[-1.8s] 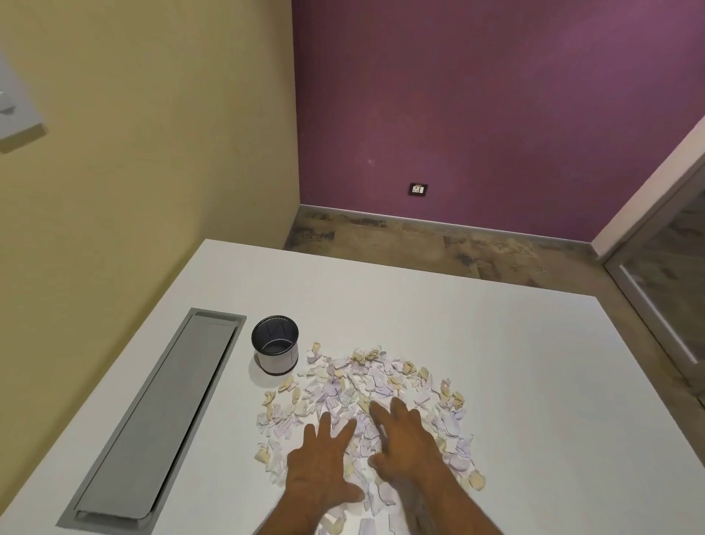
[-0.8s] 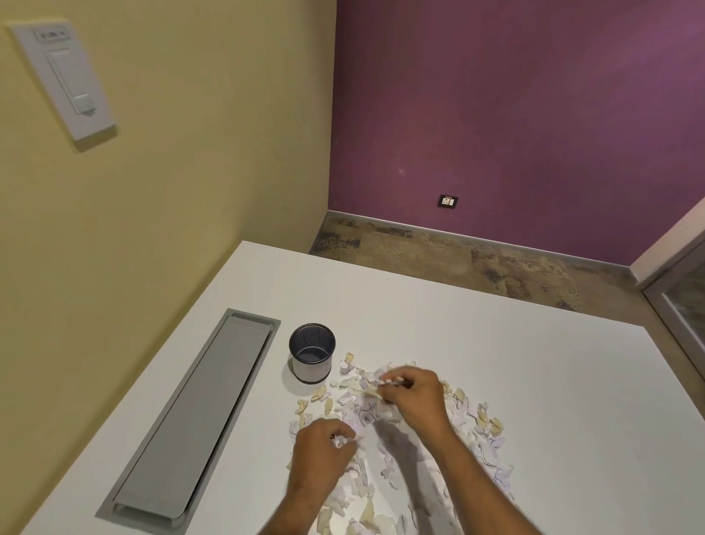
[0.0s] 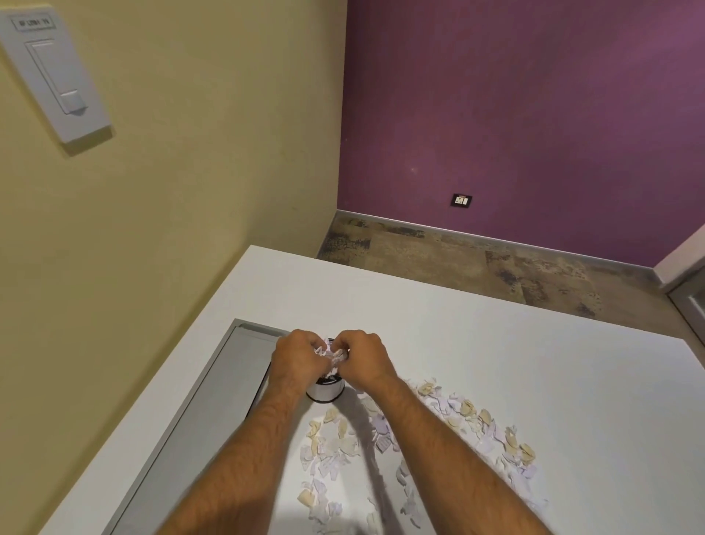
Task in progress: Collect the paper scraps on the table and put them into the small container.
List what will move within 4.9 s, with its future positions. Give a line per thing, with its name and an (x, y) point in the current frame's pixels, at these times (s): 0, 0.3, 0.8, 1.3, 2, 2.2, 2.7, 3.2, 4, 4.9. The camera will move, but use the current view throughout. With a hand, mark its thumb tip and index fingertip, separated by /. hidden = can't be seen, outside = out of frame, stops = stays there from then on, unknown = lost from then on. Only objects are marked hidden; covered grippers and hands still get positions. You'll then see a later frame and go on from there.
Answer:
bunch of paper scraps: (332, 354) (328, 370) (328, 370) (328, 370) (328, 370) hidden hidden hidden hidden hidden
bunch of paper scraps: hidden hidden (385, 433) (394, 451) (369, 400) (347, 365) (334, 353) (326, 363) stops
bunch of paper scraps: hidden hidden hidden hidden hidden hidden hidden hidden (366, 482) (352, 384)
left hand: (328, 366)/(326, 350) (335, 366)/(327, 339) (387, 472)/(377, 405) (383, 483)/(382, 454) (357, 407)/(359, 405) (328, 369)/(329, 364) (333, 372)/(329, 353) (329, 365)/(321, 324) outside/(363, 497) (338, 392)/(339, 385)
right hand: (344, 366)/(334, 353) (356, 364)/(341, 338) (399, 480)/(415, 405) (411, 464)/(402, 441) (384, 402)/(388, 388) (357, 373)/(358, 361) (337, 370)/(334, 357) (354, 368)/(341, 342) (371, 511)/(364, 459) (376, 392)/(367, 383)

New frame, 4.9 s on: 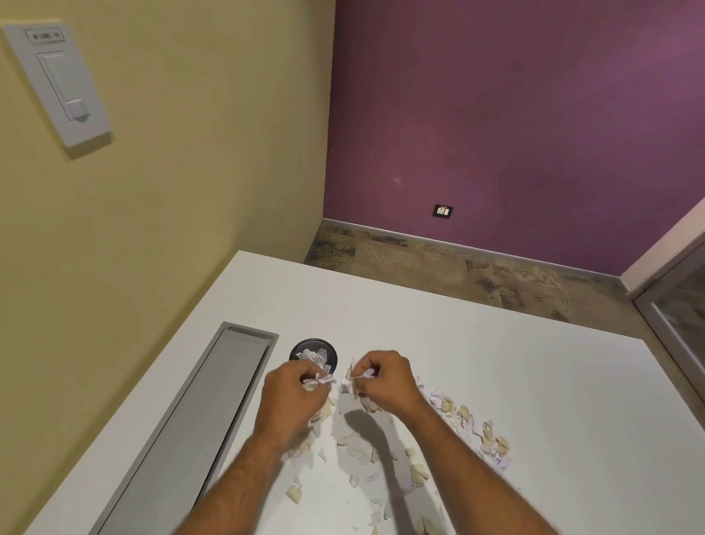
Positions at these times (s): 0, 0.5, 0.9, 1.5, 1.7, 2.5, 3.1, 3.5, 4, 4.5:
bunch of paper scraps: (339, 379) (318, 351) (318, 359) (312, 361) (312, 361) (312, 361) (312, 361) hidden hidden hidden
bunch of paper scraps: hidden hidden hidden hidden (394, 507) (382, 492) (363, 423) (323, 344) (322, 355) hidden
left hand: (326, 387)/(327, 380) (318, 354)/(318, 345) (314, 353)/(315, 342) (382, 438)/(372, 395) outside/(385, 455) (378, 520)/(376, 508) (355, 431)/(356, 424) (315, 345)/(316, 339) (306, 351)/(314, 328) (286, 397)/(278, 362)
right hand: (362, 387)/(353, 379) (327, 362)/(320, 353) (333, 358)/(318, 348) (406, 447)/(413, 416) (402, 497)/(427, 427) (396, 495)/(390, 491) (377, 430)/(376, 425) (332, 352)/(330, 348) (332, 363)/(320, 336) (315, 372)/(303, 372)

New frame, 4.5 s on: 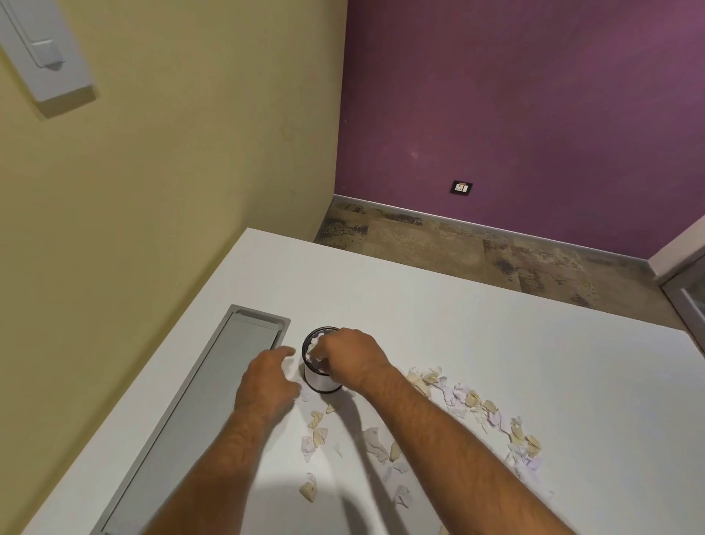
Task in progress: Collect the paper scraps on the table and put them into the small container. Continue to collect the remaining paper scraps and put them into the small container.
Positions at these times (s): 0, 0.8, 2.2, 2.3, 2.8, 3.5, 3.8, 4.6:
bunch of paper scraps: hidden hidden (357, 430) (354, 436) (361, 433) (331, 341) (328, 342) (329, 348)
left hand: (299, 389)/(291, 350) (308, 398)/(299, 380) (339, 497)/(344, 415) (344, 478)/(346, 421) (341, 445)/(347, 438) (325, 351)/(324, 339) (321, 356)/(322, 329) (362, 422)/(370, 397)
right hand: (331, 364)/(318, 363) (328, 356)/(323, 354) (364, 478)/(370, 398) (361, 474)/(357, 408) (381, 448)/(367, 427) (335, 353)/(325, 335) (333, 356)/(326, 328) (384, 408)/(380, 392)

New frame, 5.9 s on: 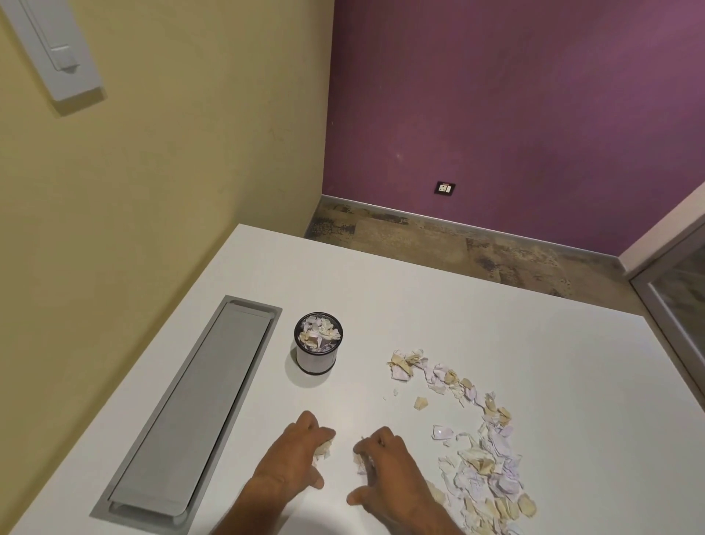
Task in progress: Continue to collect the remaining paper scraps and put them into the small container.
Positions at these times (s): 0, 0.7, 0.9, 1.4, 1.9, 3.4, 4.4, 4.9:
bunch of paper scraps: (343, 458) (342, 454) (344, 446) (330, 330) (324, 330) (318, 331) stops
bunch of paper scraps: hidden hidden hidden hidden hidden (428, 460) (395, 437) (378, 365)
bunch of paper scraps: hidden hidden hidden hidden hidden (376, 461) (356, 443) (347, 396)
left hand: (322, 481)/(335, 433) (332, 449)/(330, 452) (334, 443)/(339, 442) (327, 329)/(326, 321) (315, 325)/(316, 309) (392, 517)/(386, 482) (348, 437)/(356, 431) (351, 394)/(349, 378)
right hand: (345, 500)/(353, 449) (365, 462)/(352, 459) (365, 458)/(356, 456) (342, 333)/(341, 324) (336, 329)/(324, 321) (405, 472)/(437, 433) (397, 434)/(385, 428) (376, 362)/(378, 353)

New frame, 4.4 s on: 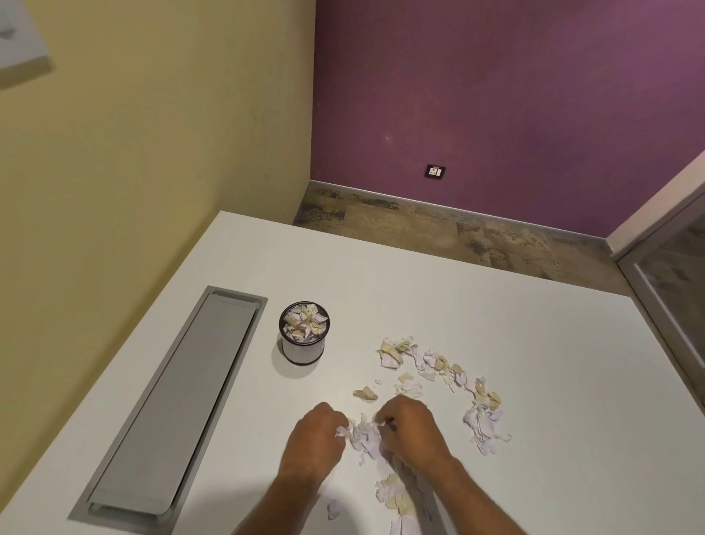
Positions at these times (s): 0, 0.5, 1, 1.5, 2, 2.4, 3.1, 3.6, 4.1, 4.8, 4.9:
bunch of paper scraps: (384, 425) (366, 354) (294, 323) hidden hidden hidden hidden hidden hidden hidden hidden
bunch of paper scraps: (346, 432) (334, 386) (299, 374) (272, 367) (280, 345) (299, 315) hidden hidden (303, 324) stops
bunch of paper scraps: hidden (365, 435) (365, 435) (365, 435) (365, 435) (365, 435) (365, 435) (365, 435) (383, 447) (362, 388) (352, 355)
left hand: (337, 427)/(345, 421) (338, 384)/(336, 368) (303, 369)/(297, 357) (276, 364)/(269, 355) (284, 342)/(279, 330) (299, 315)/(304, 302) (305, 330)/(308, 325) (343, 324)/(348, 309) (371, 450)/(377, 425) (342, 388)/(345, 379) (333, 358)/(334, 346)
right hand: (387, 422)/(375, 416) (364, 351)/(365, 342) (306, 324)/(300, 321) (304, 325)/(303, 325) (308, 323)/(296, 328) (341, 328)/(334, 322) (346, 431)/(352, 437) (387, 441)/(395, 407) (385, 494)/(380, 433) (378, 396)/(381, 384) (364, 364)/(367, 352)

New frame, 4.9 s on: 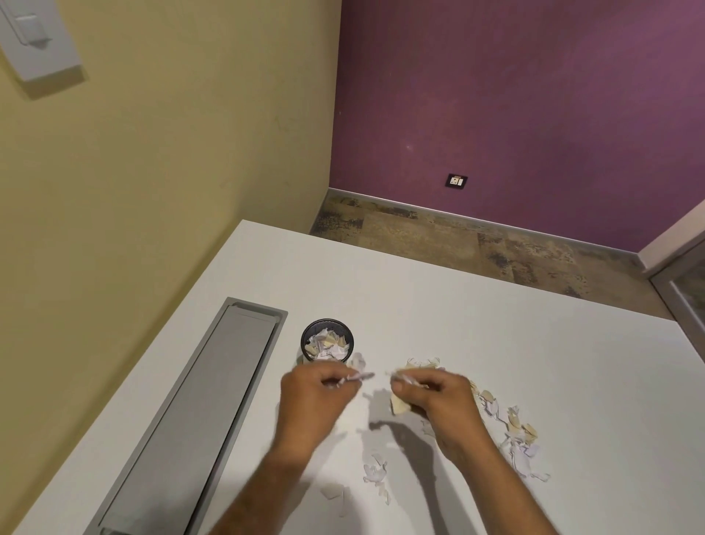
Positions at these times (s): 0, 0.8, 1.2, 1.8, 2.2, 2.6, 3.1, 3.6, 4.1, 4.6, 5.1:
bunch of paper scraps: (381, 383) (326, 334) (331, 340) (331, 340) (331, 340) (331, 340) (331, 340) hidden hidden hidden hidden
bunch of paper scraps: (422, 374) (422, 374) (422, 374) (422, 374) (419, 380) (403, 397) (389, 418) (337, 332) hidden hidden hidden
bunch of paper scraps: hidden hidden hidden hidden (437, 407) (431, 429) (422, 382) (394, 384) (398, 372) (397, 367) (378, 344)
left hand: (359, 384)/(361, 372) (324, 347)/(320, 327) (334, 344)/(327, 318) (418, 399)/(426, 354) (404, 403)/(413, 384) (398, 415)/(395, 403) (386, 413)/(388, 414) (326, 342)/(332, 334) (331, 342)/(331, 334) (328, 345)/(331, 337) (334, 338)/(341, 338)
right hand: (392, 392)/(396, 379) (337, 338)/(325, 328) (376, 341)/(355, 331) (431, 421)/(448, 371) (443, 412)/(433, 415) (441, 431)/(428, 431) (411, 389)/(412, 378) (386, 385)/(386, 379) (391, 378)/(391, 370) (390, 372)/(392, 364) (371, 348)/(369, 339)

